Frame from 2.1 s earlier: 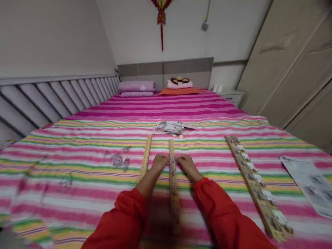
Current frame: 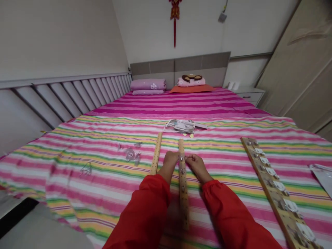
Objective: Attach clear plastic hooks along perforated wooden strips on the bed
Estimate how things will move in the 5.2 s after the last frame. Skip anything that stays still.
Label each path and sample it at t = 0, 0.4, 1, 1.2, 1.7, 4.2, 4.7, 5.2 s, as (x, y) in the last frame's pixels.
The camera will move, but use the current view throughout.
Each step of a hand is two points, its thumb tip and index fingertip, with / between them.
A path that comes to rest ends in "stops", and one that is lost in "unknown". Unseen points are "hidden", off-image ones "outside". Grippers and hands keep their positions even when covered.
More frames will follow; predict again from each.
clear plastic hook: (137, 160) (137, 160) (136, 160) (134, 165) (165, 197) (182, 149) stops
left hand: (180, 153)/(178, 155) (175, 152)/(174, 157) (133, 165)/(133, 166) (129, 166)/(129, 170) (161, 189)/(159, 190) (181, 143)/(180, 144) unknown
right hand: (184, 157)/(186, 157) (186, 155)/(189, 161) (195, 163)/(194, 168) (196, 168)/(197, 172) (182, 189)/(182, 189) (184, 147)/(186, 149) stops

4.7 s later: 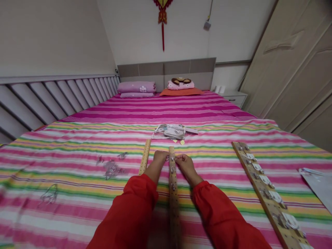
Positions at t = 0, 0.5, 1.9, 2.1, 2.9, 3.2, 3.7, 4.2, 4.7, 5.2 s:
clear plastic hook: (112, 169) (112, 169) (119, 166) (118, 167) (114, 175) (122, 177) (120, 180) (113, 182) (136, 188) (155, 184)
right hand: (174, 157)/(176, 158) (175, 159)/(177, 159) (177, 196)/(179, 199) (171, 199)/(174, 204) (145, 201)/(146, 199) (129, 186)/(120, 185) (125, 184)/(123, 186) (118, 186)/(116, 179) (136, 190)/(128, 190) (162, 184)/(157, 192)

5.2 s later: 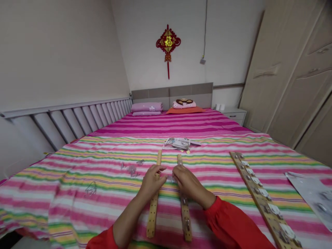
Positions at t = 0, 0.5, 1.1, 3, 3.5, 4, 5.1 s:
perforated wooden strip with clear hooks: (184, 199) (184, 199) (184, 199) (184, 199) (184, 199) (184, 199) (191, 196)
clear plastic hook: (170, 178) (173, 161) (185, 161) (181, 155) (182, 155) (233, 158) (233, 158)
left hand: (166, 174)/(167, 170) (170, 165)/(169, 164) (183, 164)/(181, 165) (180, 158)/(177, 158) unknown
right hand: (176, 176)/(173, 180) (184, 164)/(183, 167) (185, 163)/(185, 165) unknown

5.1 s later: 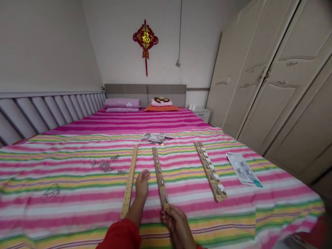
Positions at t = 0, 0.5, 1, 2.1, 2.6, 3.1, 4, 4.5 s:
perforated wooden strip with clear hooks: (160, 177) (193, 168) (200, 170) stops
perforated wooden strip: (130, 180) (130, 180) (130, 180) (140, 176) (156, 184) stops
clear plastic hook: (121, 172) (121, 172) (121, 172) (121, 172) (121, 172) (121, 172) (136, 185) (149, 200)
left hand: (148, 175)/(147, 171) (148, 174)/(147, 171) (148, 174)/(147, 172) (140, 185)/(140, 183) (155, 187)/(154, 184) (122, 177)/(126, 173) (129, 185)/(129, 184) (143, 198)/(143, 198)
right hand: (165, 208)/(164, 208) (201, 199)/(199, 197) (207, 196)/(206, 196) unknown

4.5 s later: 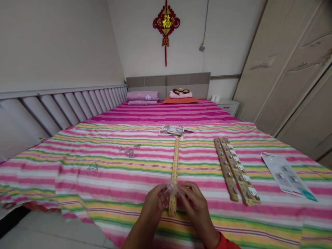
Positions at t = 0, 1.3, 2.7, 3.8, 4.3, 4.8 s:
clear plastic hook: (171, 188) (174, 196) (173, 201) (178, 202) stops
left hand: (165, 185)/(166, 185) (173, 194)/(170, 196) (169, 191)/(169, 197) (176, 187)/(174, 196) (138, 161)/(139, 158) (136, 155)/(134, 156)
right hand: (182, 193)/(176, 187) (177, 187)/(179, 189) (178, 189)/(180, 195) (180, 200)/(179, 206) unknown

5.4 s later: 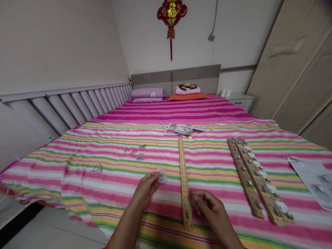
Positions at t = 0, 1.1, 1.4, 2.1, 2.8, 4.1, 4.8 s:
clear plastic hook: (162, 176) (190, 220) (195, 203) (190, 197) (186, 187) (186, 191) (185, 191)
left hand: (159, 173)/(157, 174) (193, 218)/(189, 218) (186, 188)/(181, 181) (189, 194)/(186, 193) (183, 185)/(183, 186) (184, 181)/(178, 185) (175, 171)/(173, 178)
right hand: (194, 196)/(192, 198) (192, 215)/(192, 215) (203, 203)/(201, 204) (198, 200)/(196, 203) (191, 188)/(192, 195) (189, 191)/(191, 194) (189, 188)/(193, 193)

